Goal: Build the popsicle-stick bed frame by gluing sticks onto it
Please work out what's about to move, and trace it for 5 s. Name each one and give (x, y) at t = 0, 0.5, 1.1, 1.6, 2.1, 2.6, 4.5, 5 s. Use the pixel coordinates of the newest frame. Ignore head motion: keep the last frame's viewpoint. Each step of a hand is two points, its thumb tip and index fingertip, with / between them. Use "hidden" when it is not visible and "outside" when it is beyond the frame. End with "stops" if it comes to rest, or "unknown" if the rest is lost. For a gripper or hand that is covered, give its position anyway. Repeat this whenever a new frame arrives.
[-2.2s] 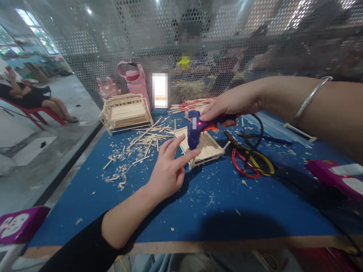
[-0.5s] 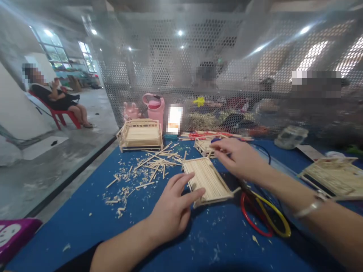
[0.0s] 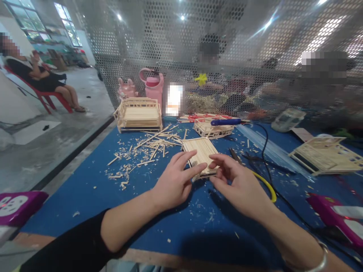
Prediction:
left hand: (184, 178)/(207, 166) (184, 179)/(208, 163) (168, 159)/(175, 160) (168, 149)/(172, 144) (176, 155)/(180, 154) (202, 162)/(201, 166) unknown
right hand: (212, 176)/(208, 159) (203, 167)/(203, 150) (203, 168)/(202, 152) (202, 170)/(202, 152) (231, 160)/(222, 148) (245, 183)/(237, 181) unknown

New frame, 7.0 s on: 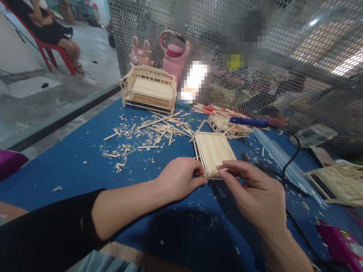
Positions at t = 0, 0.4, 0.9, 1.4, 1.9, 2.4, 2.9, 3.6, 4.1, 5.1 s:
left hand: (205, 181)/(202, 179) (205, 181)/(202, 179) (205, 181)/(202, 179) (205, 181)/(201, 180) (205, 182)/(202, 180) (200, 180)/(198, 178) (199, 178)/(197, 177) (203, 180)/(199, 177) (192, 170)/(198, 167) (211, 185)/(203, 183)
right hand: (222, 170)/(220, 166) (221, 170)/(216, 169) (225, 176)/(221, 159) (234, 176)/(222, 169) (233, 176)/(221, 170) (269, 171)/(284, 153) (347, 169)/(342, 161) (222, 172)/(216, 173) (222, 169)/(215, 171) (223, 169)/(214, 170)

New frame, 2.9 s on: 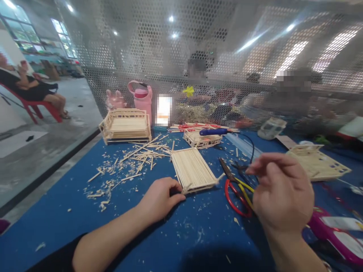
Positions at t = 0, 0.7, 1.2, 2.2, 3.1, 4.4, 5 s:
left hand: (183, 197)/(182, 196) (187, 198)/(183, 196) (174, 191)/(179, 186) (196, 200)/(189, 201) (195, 200)/(189, 201) (195, 200)/(188, 200) (182, 192)/(172, 198)
right hand: (267, 162)/(261, 158) (195, 187)/(191, 189) (194, 184)/(191, 187) (196, 183)/(192, 186) (200, 182)/(196, 186) (198, 190)/(194, 185) (223, 187)/(225, 185)

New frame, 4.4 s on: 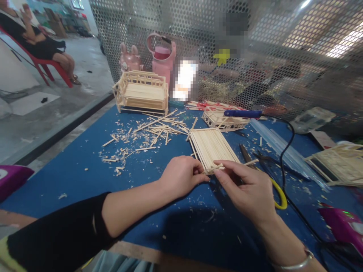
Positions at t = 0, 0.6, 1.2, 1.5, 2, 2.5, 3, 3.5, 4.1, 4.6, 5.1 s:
left hand: (209, 179)/(201, 178) (196, 170)/(185, 173) (197, 159)/(205, 148) (214, 166)/(214, 141) (212, 162)/(211, 139) (209, 161)/(210, 139) (207, 162)/(210, 142) (209, 162)/(211, 142) (211, 164)/(210, 140) (186, 147)/(192, 146) (201, 173)/(197, 172)
right hand: (218, 170)/(213, 164) (251, 171)/(256, 169) (233, 171)/(217, 166) (231, 171)/(214, 164) (253, 162)/(238, 154) (241, 167)/(225, 160) (288, 155)/(276, 146) (250, 167)/(233, 160) (228, 170)/(208, 160) (229, 171)/(211, 161) (229, 172)/(211, 161)

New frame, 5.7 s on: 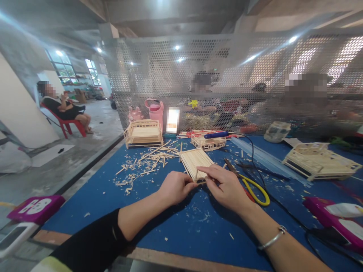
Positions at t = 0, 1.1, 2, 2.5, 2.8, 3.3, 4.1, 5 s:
left hand: (195, 184)/(195, 189) (200, 195)/(191, 179) (200, 176)/(199, 173) (199, 176)/(198, 179) (198, 176)/(198, 178) (197, 173)/(195, 164) (175, 155)/(177, 161) (184, 172)/(187, 168)
right hand: (208, 177)/(195, 171) (210, 177)/(196, 171) (219, 169)/(212, 157) (215, 168)/(205, 162) (208, 172)/(197, 168) stops

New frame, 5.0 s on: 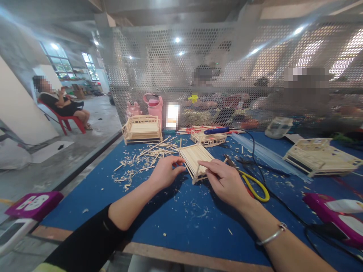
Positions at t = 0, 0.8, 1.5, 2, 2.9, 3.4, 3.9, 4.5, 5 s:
wooden stick bed frame with corner posts: (197, 160) (197, 160) (198, 159) (200, 160) (199, 157) (190, 158) stops
left hand: (183, 168)/(185, 164) (182, 165)/(189, 165) (185, 167)/(191, 165) (181, 164)/(186, 163) (178, 163)/(176, 150) (167, 175)/(167, 163) (214, 194)/(221, 193) (208, 193)/(216, 189) (208, 193)/(215, 188)
right hand: (209, 170)/(195, 164) (209, 170)/(196, 164) (207, 171)/(196, 162) (232, 158)/(231, 152) (220, 175)/(212, 163) (223, 153)/(215, 151) (211, 154)/(208, 159) (214, 154)/(210, 157) (214, 155)/(210, 158)

